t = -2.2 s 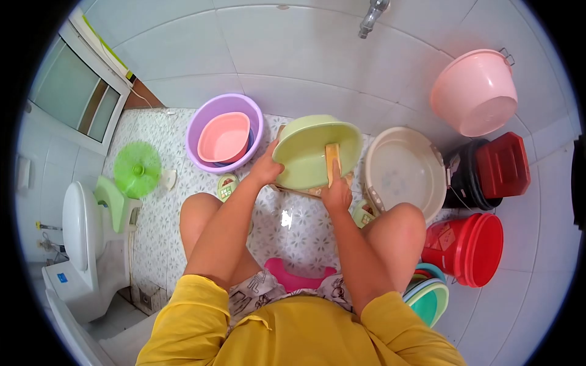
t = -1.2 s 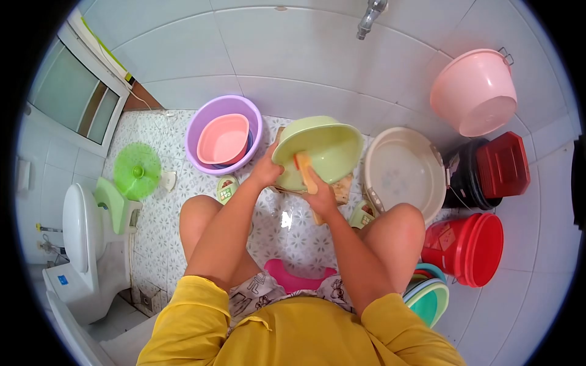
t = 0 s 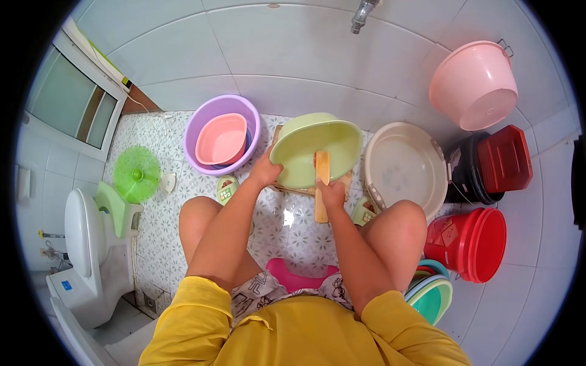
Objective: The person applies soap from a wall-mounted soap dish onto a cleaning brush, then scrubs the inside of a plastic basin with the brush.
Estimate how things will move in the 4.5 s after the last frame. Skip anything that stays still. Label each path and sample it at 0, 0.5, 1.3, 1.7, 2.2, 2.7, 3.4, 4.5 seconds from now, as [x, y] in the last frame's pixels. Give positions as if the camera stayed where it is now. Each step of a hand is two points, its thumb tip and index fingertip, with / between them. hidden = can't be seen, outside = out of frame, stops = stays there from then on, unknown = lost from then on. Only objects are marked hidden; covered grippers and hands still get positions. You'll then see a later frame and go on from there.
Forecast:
wooden scrub brush: [322, 185] [326, 184] [316, 185] [308, 185] [309, 183] [305, 183] [306, 195] [285, 182]
left hand: [280, 167]/[279, 147] [279, 166]/[281, 146] [274, 148]/[250, 135] [293, 186]/[272, 173] [306, 197]/[293, 178] [306, 198]/[303, 174] [308, 213]/[308, 183] [288, 194]/[286, 173]
right hand: [318, 180]/[325, 188] [321, 177]/[321, 182] [316, 178]/[312, 186] [310, 177]/[304, 185] [306, 179]/[305, 188] [325, 185]/[333, 192] [332, 174]/[341, 173] [328, 179]/[326, 184]

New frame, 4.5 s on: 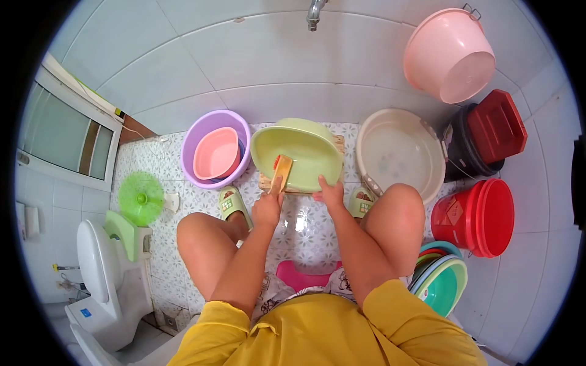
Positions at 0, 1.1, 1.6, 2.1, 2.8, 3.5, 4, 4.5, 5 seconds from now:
light green plastic basin: [297, 156] [291, 155] [294, 152] [287, 151] [291, 151] [283, 147] [289, 142] [285, 148] [287, 147]
wooden scrub brush: [277, 184] [292, 193] [281, 187] [294, 195] [287, 195] [286, 188] [287, 190] [281, 187] [287, 195]
left hand: [282, 196]/[277, 175] [296, 201]/[291, 181] [289, 197]/[280, 179] [300, 200]/[296, 183] [293, 207]/[289, 186] [289, 198]/[278, 181] [283, 204]/[279, 182] [278, 201]/[275, 176] [293, 210]/[280, 191]
right hand: [319, 175]/[320, 181] [311, 173]/[313, 176] [317, 170]/[316, 175] [314, 167]/[313, 172] [319, 168]/[318, 174] [319, 162]/[319, 167] [321, 167]/[323, 164] [322, 172]/[323, 169] [319, 172]/[323, 169]

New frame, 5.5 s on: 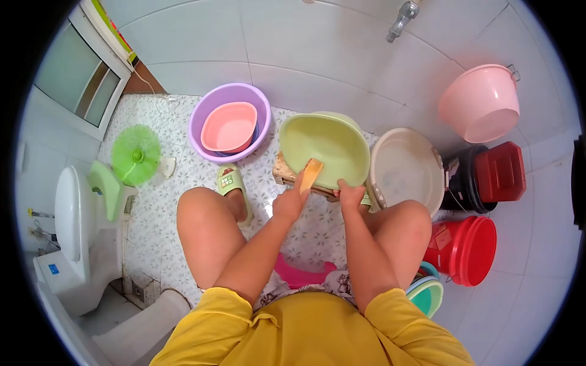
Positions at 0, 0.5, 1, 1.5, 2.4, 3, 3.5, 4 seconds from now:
light green plastic basin: [324, 151] [318, 148] [318, 147] [315, 152] [311, 151] [313, 151] [308, 149] [302, 148]
wooden scrub brush: [303, 186] [319, 194] [298, 177] [314, 187] [297, 179] [297, 177] [309, 180] [293, 176]
left hand: [308, 192]/[299, 172] [323, 197]/[323, 179] [301, 184]/[302, 164] [320, 190]/[319, 172] [302, 185]/[298, 166] [305, 185]/[304, 166] [316, 189]/[315, 169] [299, 182]/[295, 163]
right hand: [339, 179]/[342, 179] [337, 173]/[344, 171] [351, 168]/[355, 163] [345, 164]/[349, 172] [345, 163]/[342, 165] [344, 163]/[342, 162] [338, 166]/[344, 157] [326, 173]/[328, 171]

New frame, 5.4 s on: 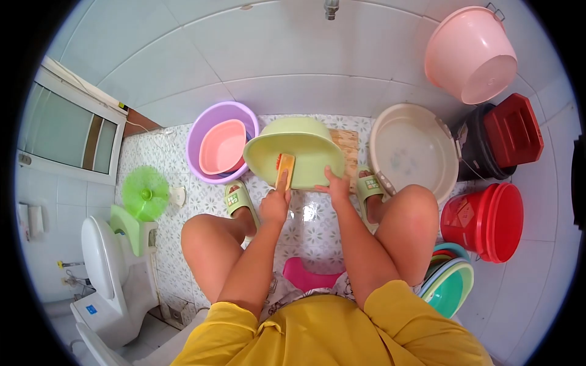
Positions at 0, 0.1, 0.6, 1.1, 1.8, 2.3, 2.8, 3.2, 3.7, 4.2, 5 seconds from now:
wooden scrub brush: [282, 183] [282, 185] [297, 179] [303, 186] [279, 179] [276, 180] [304, 194] [286, 184] [293, 187] [294, 181] [278, 178]
left hand: [290, 192]/[285, 171] [289, 192]/[283, 171] [306, 185]/[300, 168] [309, 184]/[304, 166] [287, 188]/[285, 167] [284, 190]/[278, 167] [312, 201]/[305, 174] [292, 195]/[290, 170] [298, 196]/[295, 169] [300, 194]/[296, 169] [290, 189]/[286, 166]
right hand: [326, 165]/[325, 167] [321, 167]/[322, 169] [329, 163]/[330, 161] [320, 164]/[321, 165] [317, 163]/[316, 165] [317, 163]/[317, 161] [322, 166]/[323, 165] [327, 161]/[331, 165] [335, 162]/[342, 164] [333, 167]/[333, 170] [327, 168]/[330, 171]

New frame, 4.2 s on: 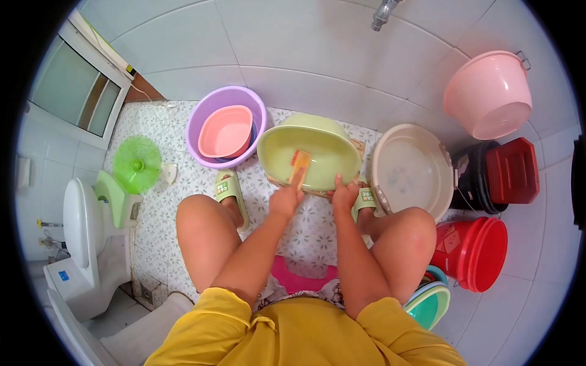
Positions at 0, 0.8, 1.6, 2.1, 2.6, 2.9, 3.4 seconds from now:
light green plastic basin: [309, 153] [301, 149] [295, 151] [318, 143] [319, 141] [313, 138] [313, 140]
wooden scrub brush: [296, 180] [281, 174] [282, 184] [295, 194] [296, 189] [301, 190] [309, 194]
left hand: [300, 194]/[300, 168] [291, 188]/[291, 163] [284, 192]/[284, 167] [302, 205]/[307, 178] [302, 200]/[305, 171] [306, 199]/[306, 169] [316, 202]/[315, 173]
right hand: [337, 173]/[336, 176] [331, 173]/[333, 176] [332, 170]/[336, 171] [349, 168]/[353, 170] [342, 168]/[342, 169] [336, 166]/[336, 168] [336, 166]/[336, 168]

